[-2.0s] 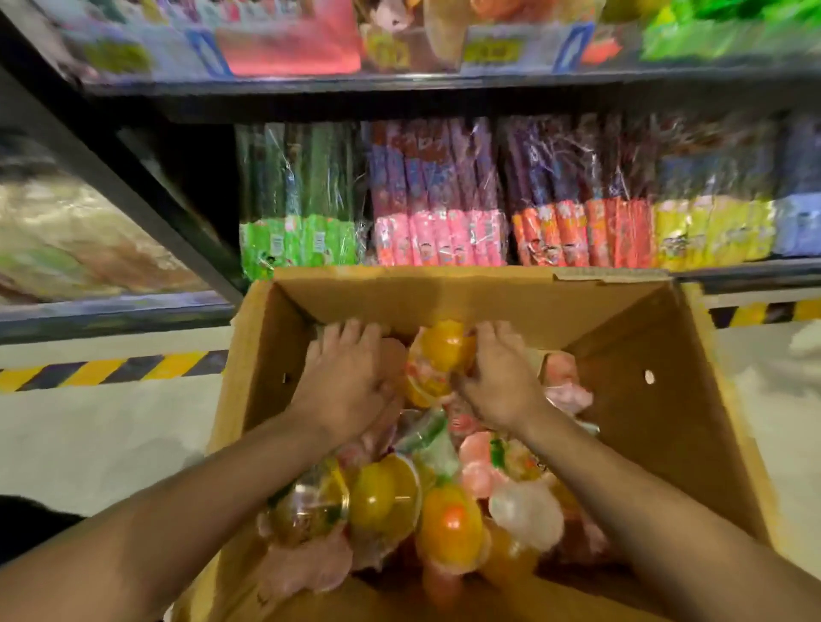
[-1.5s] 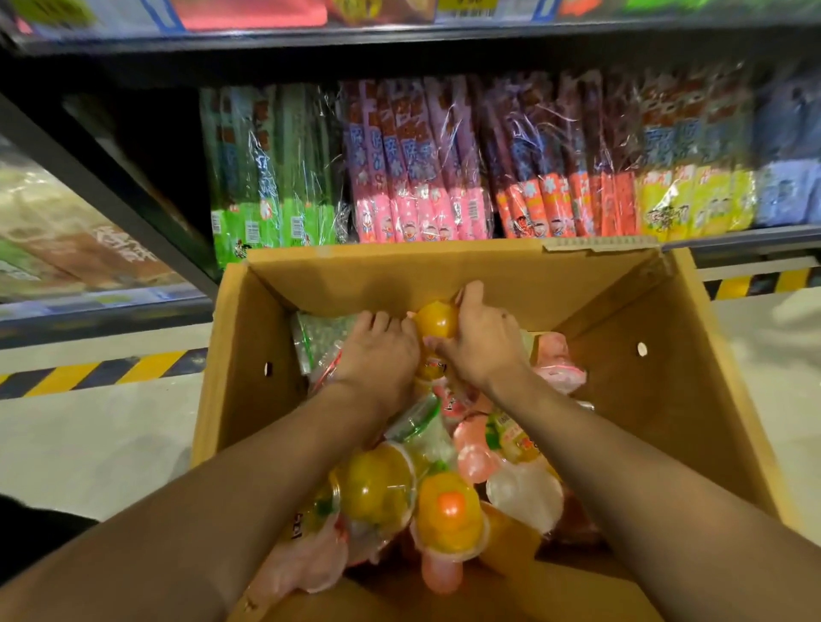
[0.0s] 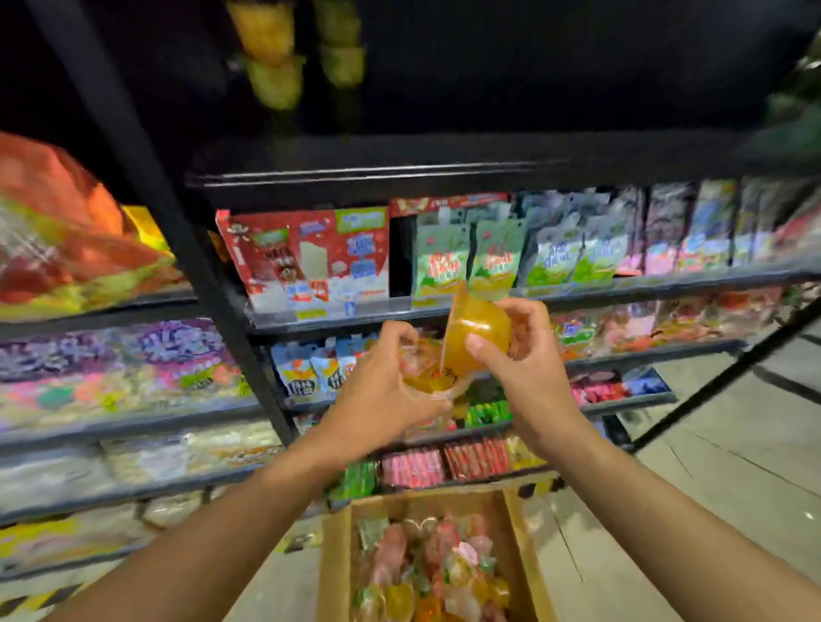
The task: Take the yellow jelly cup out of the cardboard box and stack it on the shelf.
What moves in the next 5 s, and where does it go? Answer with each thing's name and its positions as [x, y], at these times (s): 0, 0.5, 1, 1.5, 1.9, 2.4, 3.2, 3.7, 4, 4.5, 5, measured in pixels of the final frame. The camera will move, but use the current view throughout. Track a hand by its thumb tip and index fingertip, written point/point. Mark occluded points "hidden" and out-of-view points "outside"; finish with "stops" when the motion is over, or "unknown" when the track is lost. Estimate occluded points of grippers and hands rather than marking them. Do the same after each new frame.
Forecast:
orange-yellow jelly cup: [477, 333] [483, 118] outside [361, 35] [353, 38] [354, 40] [360, 39] [360, 29] [354, 23] [347, 20] [348, 9]
yellow jelly cup with orange lid: [427, 365] [415, 187] [363, 112] [355, 111] [351, 115] [351, 115] [355, 111] [355, 90] [351, 80] [346, 69] [346, 64]
left hand: [452, 406]/[420, 344] [443, 234]/[375, 99] [387, 134]/[325, 10] [381, 121]/[321, 35] [377, 123]/[319, 56] [344, 138]/[274, 58] [365, 148]/[357, 110] [366, 116]/[360, 97] [357, 101]/[345, 96] [351, 96]/[343, 81] [351, 95]/[330, 95]
right hand: [464, 343]/[490, 308] [464, 141]/[513, 74] [388, 14]/outside [352, 49]/[382, 11] [343, 55]/[373, 11] [372, 50]/outside [380, 155]/[368, 105] [374, 131]/[366, 90] [366, 120]/[362, 83] [357, 119]/[348, 82] [379, 119]/[374, 75]

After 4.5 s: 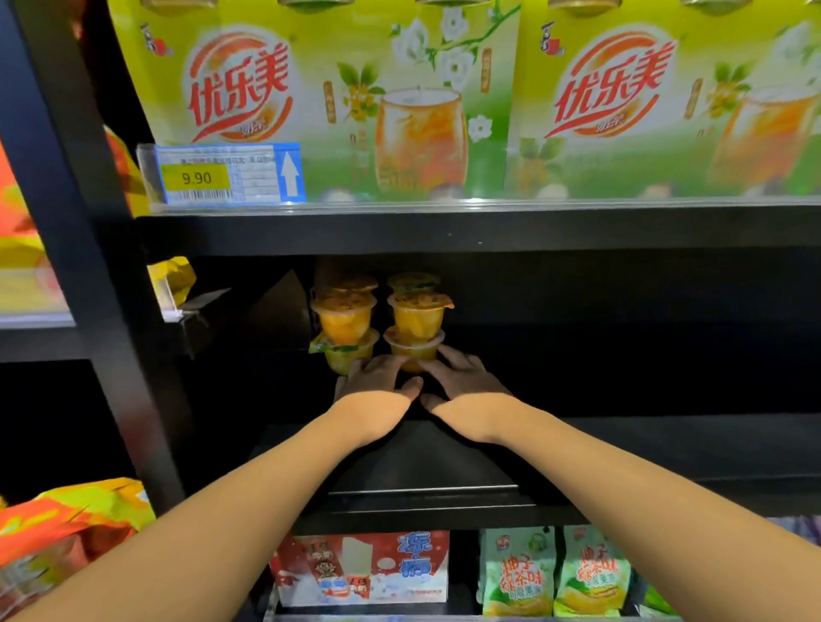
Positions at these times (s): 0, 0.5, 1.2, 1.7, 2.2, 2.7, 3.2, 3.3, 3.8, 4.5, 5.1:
yellow jelly cup with green lid: hidden hidden hidden outside outside outside outside outside outside outside [327, 501]
orange-yellow jelly cup: hidden hidden hidden outside outside outside outside outside outside outside [439, 494]
left hand: [417, 377]/[411, 356] [415, 396]/[396, 381] outside outside outside outside outside outside outside outside [374, 535]/[331, 419]
right hand: [422, 398]/[415, 357] [443, 420]/[440, 366] outside outside outside outside outside outside outside outside [406, 518]/[437, 387]

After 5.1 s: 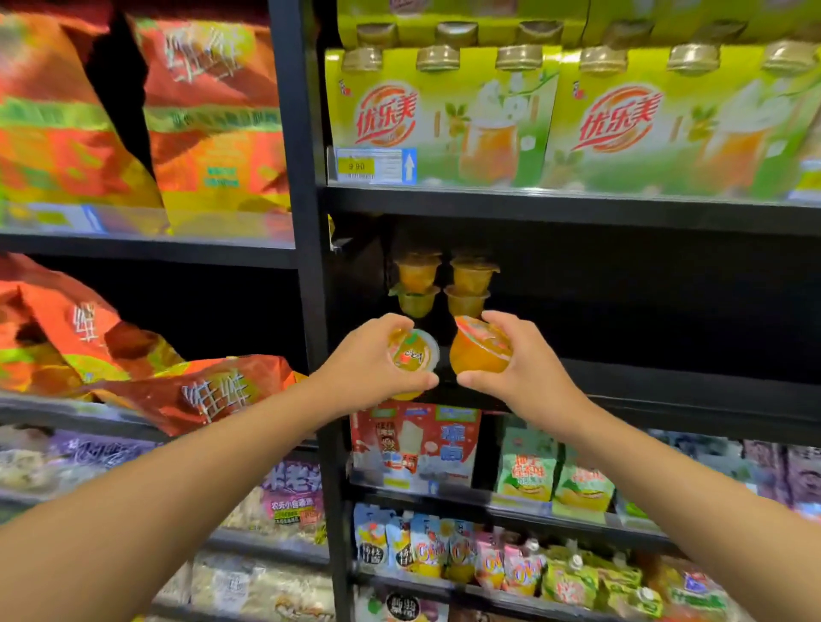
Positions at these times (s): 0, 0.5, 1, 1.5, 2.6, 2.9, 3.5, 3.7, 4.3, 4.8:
yellow jelly cup with green lid: [412, 359] [420, 327] [425, 330] [418, 337] [419, 337] [417, 330] [413, 320] stops
orange-yellow jelly cup: [478, 349] [467, 284] [447, 287] [417, 299] [418, 302] [417, 298] [412, 290] stops
left hand: [438, 378]/[415, 319] [443, 339]/[417, 306] [446, 343]/[414, 301] [416, 353]/[380, 309] [425, 358]/[421, 338] [429, 352]/[421, 330] [416, 340]/[408, 318] [415, 341]/[405, 319] [465, 523]/[465, 463] outside
right hand: [456, 375]/[482, 308] [448, 301]/[469, 258] [430, 308]/[449, 254] [405, 320]/[420, 260] [438, 360]/[432, 336] [430, 356]/[425, 330] [425, 340]/[420, 323] [424, 339]/[421, 321] [491, 473]/[484, 438] outside

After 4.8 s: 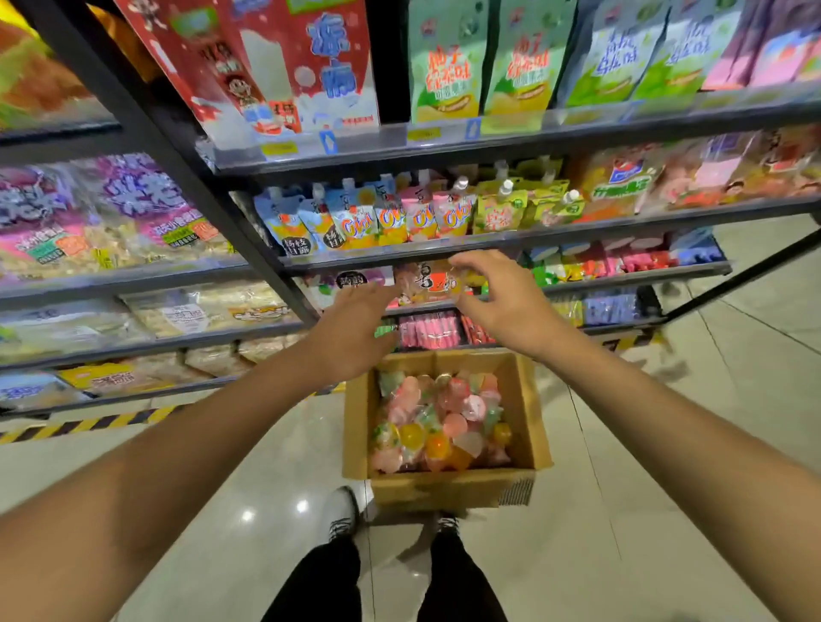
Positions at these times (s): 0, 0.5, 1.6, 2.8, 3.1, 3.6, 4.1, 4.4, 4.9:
yellow jelly cup with green lid: [412, 436] [412, 436] [415, 445] [373, 267] [348, 100] outside outside outside outside
orange-yellow jelly cup: [437, 446] [437, 446] [430, 450] [509, 210] outside outside outside outside outside
left hand: [397, 334]/[399, 285] [394, 415]/[397, 401] [406, 453]/[419, 431] [364, 296]/[383, 233] [369, 104]/[385, 71] outside outside outside outside
right hand: [454, 297]/[451, 264] [440, 435]/[452, 408] [434, 461]/[435, 434] [485, 226]/[569, 167] outside outside outside outside outside

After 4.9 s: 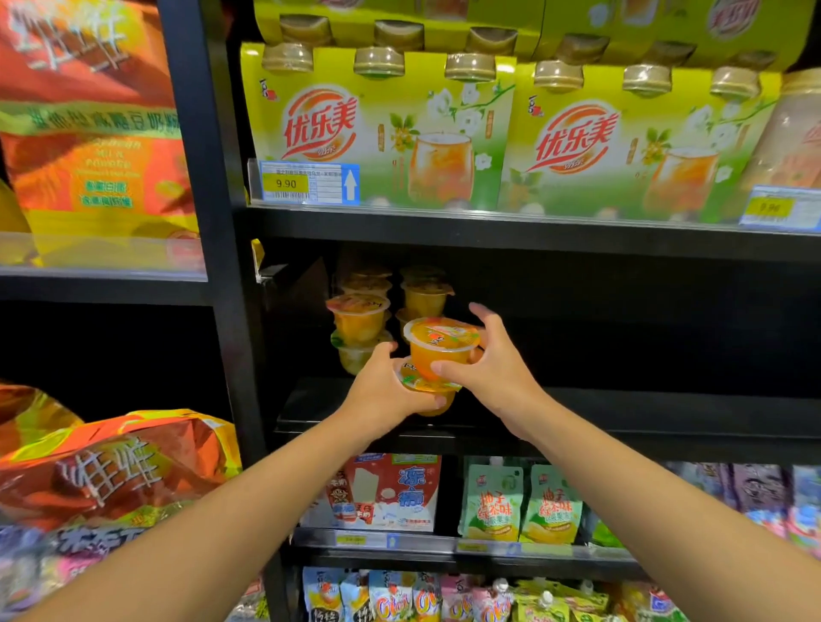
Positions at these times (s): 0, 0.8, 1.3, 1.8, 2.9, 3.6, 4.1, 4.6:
yellow jelly cup with green lid: [428, 389] [431, 394] [434, 385] [428, 363] [422, 351] stops
orange-yellow jelly cup: [441, 349] [440, 351] [442, 345] [434, 326] [429, 314] stops
left hand: [450, 401]/[400, 342] [427, 450]/[425, 397] [432, 434]/[429, 384] [427, 396]/[418, 362] [434, 410]/[428, 364] outside outside outside
right hand: [428, 366]/[468, 301] [454, 446]/[451, 402] [446, 432]/[440, 381] [437, 401]/[433, 359] [463, 411]/[456, 362] outside outside outside

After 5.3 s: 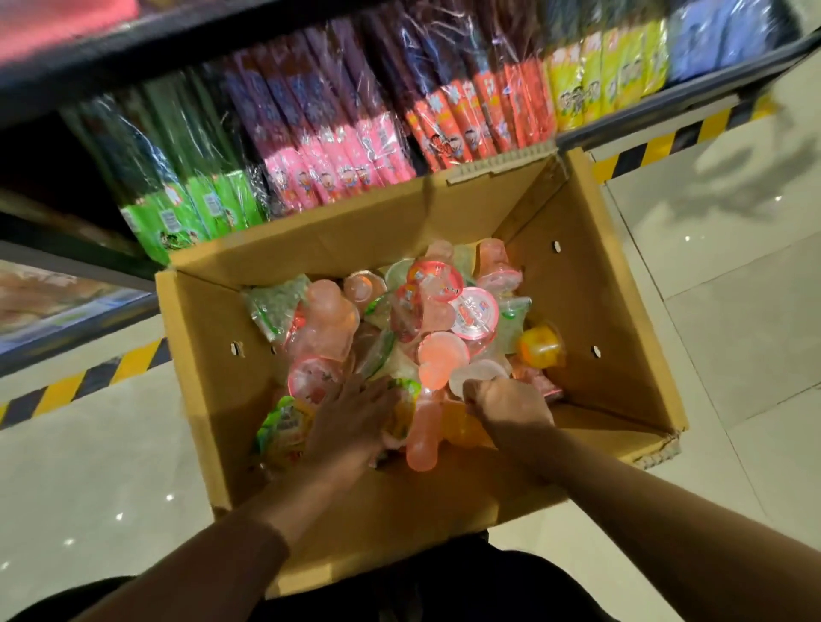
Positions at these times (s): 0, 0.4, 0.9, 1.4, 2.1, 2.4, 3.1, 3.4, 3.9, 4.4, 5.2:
yellow jelly cup with green lid: [399, 410] [345, 300] hidden hidden hidden hidden hidden hidden hidden hidden hidden
orange-yellow jelly cup: [464, 423] [510, 228] hidden hidden hidden hidden hidden hidden hidden hidden hidden
left hand: [397, 448]/[393, 403] [351, 386]/[319, 225] unknown
right hand: [466, 396]/[473, 394] [550, 253]/[563, 287] unknown

